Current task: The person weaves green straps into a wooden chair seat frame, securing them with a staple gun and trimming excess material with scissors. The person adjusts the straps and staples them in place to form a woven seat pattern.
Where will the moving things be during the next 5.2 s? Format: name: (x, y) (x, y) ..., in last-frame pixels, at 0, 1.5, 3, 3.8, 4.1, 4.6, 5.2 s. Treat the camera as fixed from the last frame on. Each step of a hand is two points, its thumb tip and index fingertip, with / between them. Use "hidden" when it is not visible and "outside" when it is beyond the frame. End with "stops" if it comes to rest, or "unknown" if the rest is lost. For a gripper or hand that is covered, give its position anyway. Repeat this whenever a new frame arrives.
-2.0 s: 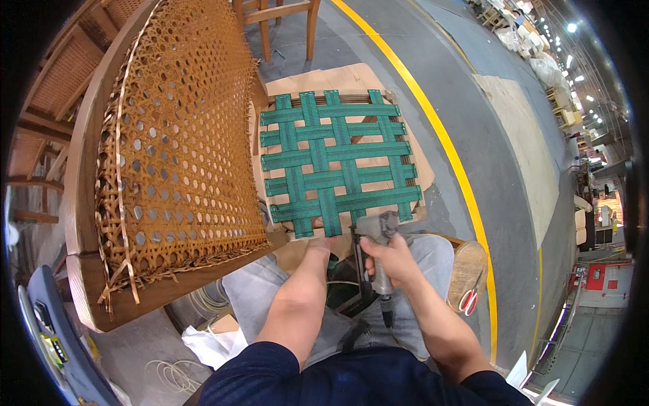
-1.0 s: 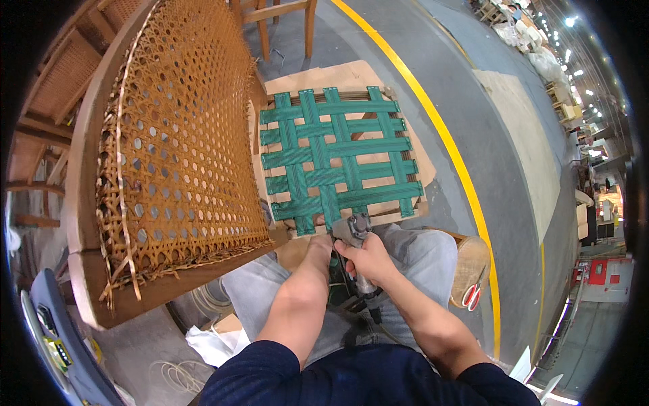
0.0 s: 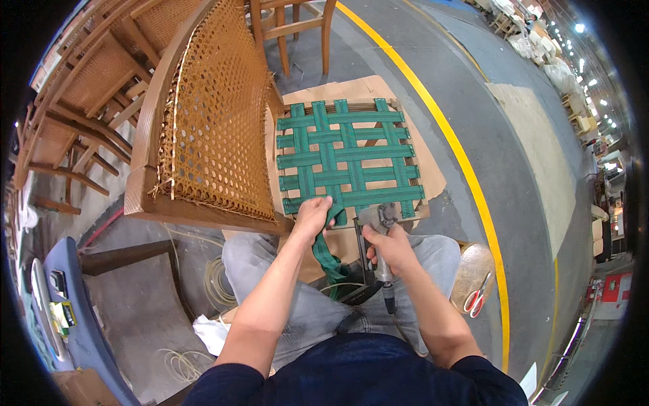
pneumatic staple gun: (378, 231) (497, 261) (478, 266) stops
red and white scissors: (477, 297) (477, 297) (482, 285) (360, 234) (462, 259) (472, 300) (483, 293)
long green webbing strap: (327, 233) (325, 218) (322, 224) (322, 227) (321, 235) (338, 244) (335, 235)
left hand: (331, 199)/(336, 210) (327, 220)/(317, 203) (324, 197)/(328, 209) (323, 205)/(328, 214) (322, 219)/(324, 229) (341, 234)/(335, 234) (332, 225)/(327, 235)
right hand: (364, 227)/(365, 232) (503, 243)/(500, 249) (472, 282)/(482, 270) (360, 240)/(360, 226) (458, 252)/(473, 248) (465, 309)/(477, 302) (490, 293)/(501, 284)

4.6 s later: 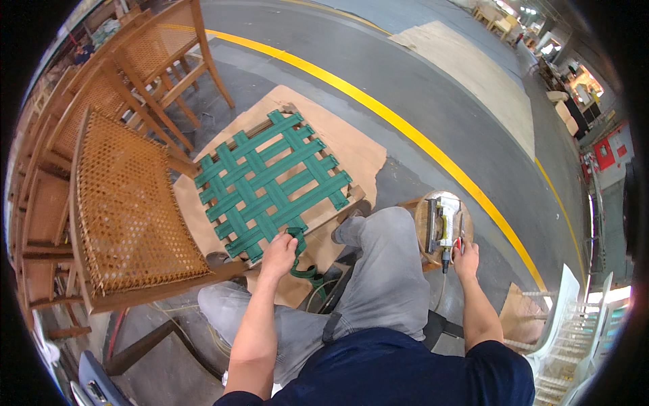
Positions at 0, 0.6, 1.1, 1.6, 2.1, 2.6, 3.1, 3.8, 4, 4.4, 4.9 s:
red and white scissors: (460, 239) (469, 222) (459, 215) stops
long green webbing strap: (297, 249) (289, 242) (316, 242) (318, 228) (321, 216) (295, 190) (292, 183) (288, 173) (287, 171) (281, 161) (275, 148)
left hand: (295, 239)/(292, 242) (281, 234)/(283, 245) (310, 228)/(313, 224) (308, 219)/(312, 212) (302, 202)/(303, 201) (294, 205)/(294, 203) (262, 159)/(274, 156) (266, 159)/(275, 163) (268, 158)/(275, 161) (272, 171)/(271, 170) (271, 145)/(271, 145)
right hand: (455, 249)/(463, 237) (469, 221)/(475, 209) (359, 188)/(356, 180) (347, 183)/(344, 176) (300, 188)/(306, 192) (292, 173)/(295, 173) (289, 164)/(288, 162) (279, 160)/(286, 162) (281, 161)/(286, 162) (279, 142)/(283, 148) (279, 135)/(279, 141)

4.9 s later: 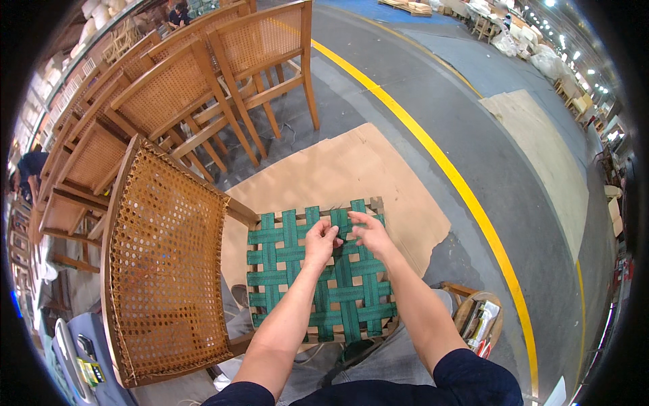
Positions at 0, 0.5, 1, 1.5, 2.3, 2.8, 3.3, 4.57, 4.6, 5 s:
pneumatic staple gun: (484, 320) (484, 320) (484, 320) (484, 320) (480, 323) (501, 294) (357, 213) (344, 220) (344, 220) (349, 216)
long green webbing strap: (341, 231) (340, 235) (339, 238) (344, 248) hidden hidden (347, 266) (346, 275) (346, 275) (346, 267)
right hand: (349, 221)/(347, 224) (347, 224)/(349, 219) (345, 222)/(344, 220) (342, 207)/(342, 206) (477, 330)/(482, 329) (493, 293)/(504, 280) (342, 201)/(349, 208) (334, 210)/(342, 219) (335, 210)/(342, 218) (339, 206)/(346, 212)

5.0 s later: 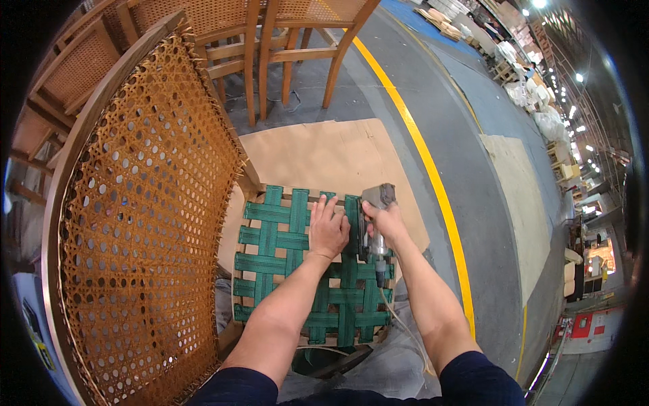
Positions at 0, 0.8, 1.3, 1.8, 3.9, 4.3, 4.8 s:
pneumatic staple gun: (376, 215) (459, 344) (449, 331) (450, 359) (450, 359) (450, 359) (441, 356)
long green webbing strap: (349, 266) (346, 324) (333, 312) (336, 316) (316, 344) (316, 323) (319, 308)
left hand: (345, 217)/(344, 211) (348, 293)/(351, 302) (326, 316)/(327, 318) (326, 308)/(330, 312) (304, 311)/(316, 308) (310, 297)/(322, 296) (321, 289)/(331, 290)
right hand: (362, 201)/(365, 208) (467, 327)/(460, 329) (450, 330)/(454, 331) (450, 325)/(451, 316) (308, 321)/(317, 317) (321, 342)/(326, 331) (443, 356)/(448, 359)

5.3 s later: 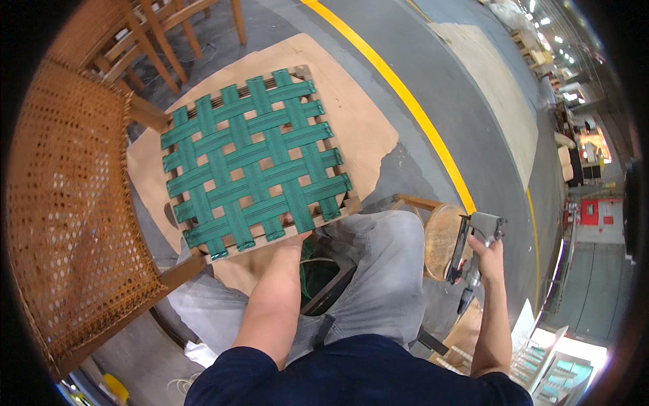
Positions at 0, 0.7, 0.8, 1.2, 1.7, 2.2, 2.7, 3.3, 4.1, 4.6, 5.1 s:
pneumatic staple gun: (479, 244) (331, 239) (329, 239) (321, 242) (361, 243) (355, 251) (326, 242) (309, 249) (466, 245) stops
long green webbing strap: (300, 215) (313, 210) (314, 210) (314, 208) (314, 220) (304, 246) (297, 218) (293, 218) (293, 228) (292, 227) (286, 249)
left hand: (282, 198)/(294, 194) (285, 202)/(297, 199) (286, 202)/(297, 199) (286, 204)/(298, 203) (318, 231)/(321, 237) (307, 247)/(311, 252) (293, 194)/(300, 203) (293, 194)/(301, 200) (301, 232)/(290, 219) (299, 231)/(290, 218) (286, 226)/(296, 225)
right hand: (470, 240)/(476, 227) (320, 240)/(326, 239) (319, 240)/(325, 239) (314, 245)/(321, 247) (352, 236)/(355, 239) (341, 239)/(342, 238) (319, 237)/(324, 237) (307, 242)/(313, 241) (460, 222)/(455, 223) (447, 236)/(452, 236) (454, 268)/(465, 256)

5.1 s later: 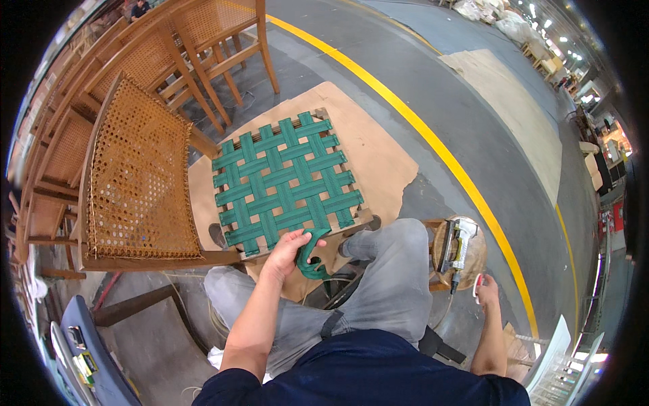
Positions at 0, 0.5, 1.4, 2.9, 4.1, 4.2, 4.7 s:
red and white scissors: (479, 287) (364, 229) (488, 265) (472, 264) stops
wooden cane-back chair with green webbed seat: (259, 190) (259, 190) (259, 190) (258, 186) (240, 189) stops
long green webbing strap: (309, 252) (309, 244) (318, 226) (282, 249) (289, 248) (290, 234) (315, 225)
left hand: (310, 232)/(318, 233) (310, 214)/(316, 219) (310, 209)/(316, 205) (260, 228)/(273, 203) (236, 210)/(250, 204) (263, 210)/(277, 204) (274, 190)/(277, 192)
right hand: (471, 281)/(482, 269) (367, 243)/(365, 218) (481, 263)/(494, 258) (357, 197)/(368, 188) (353, 289)/(355, 287) (328, 270)/(323, 268) (348, 241)/(350, 244)

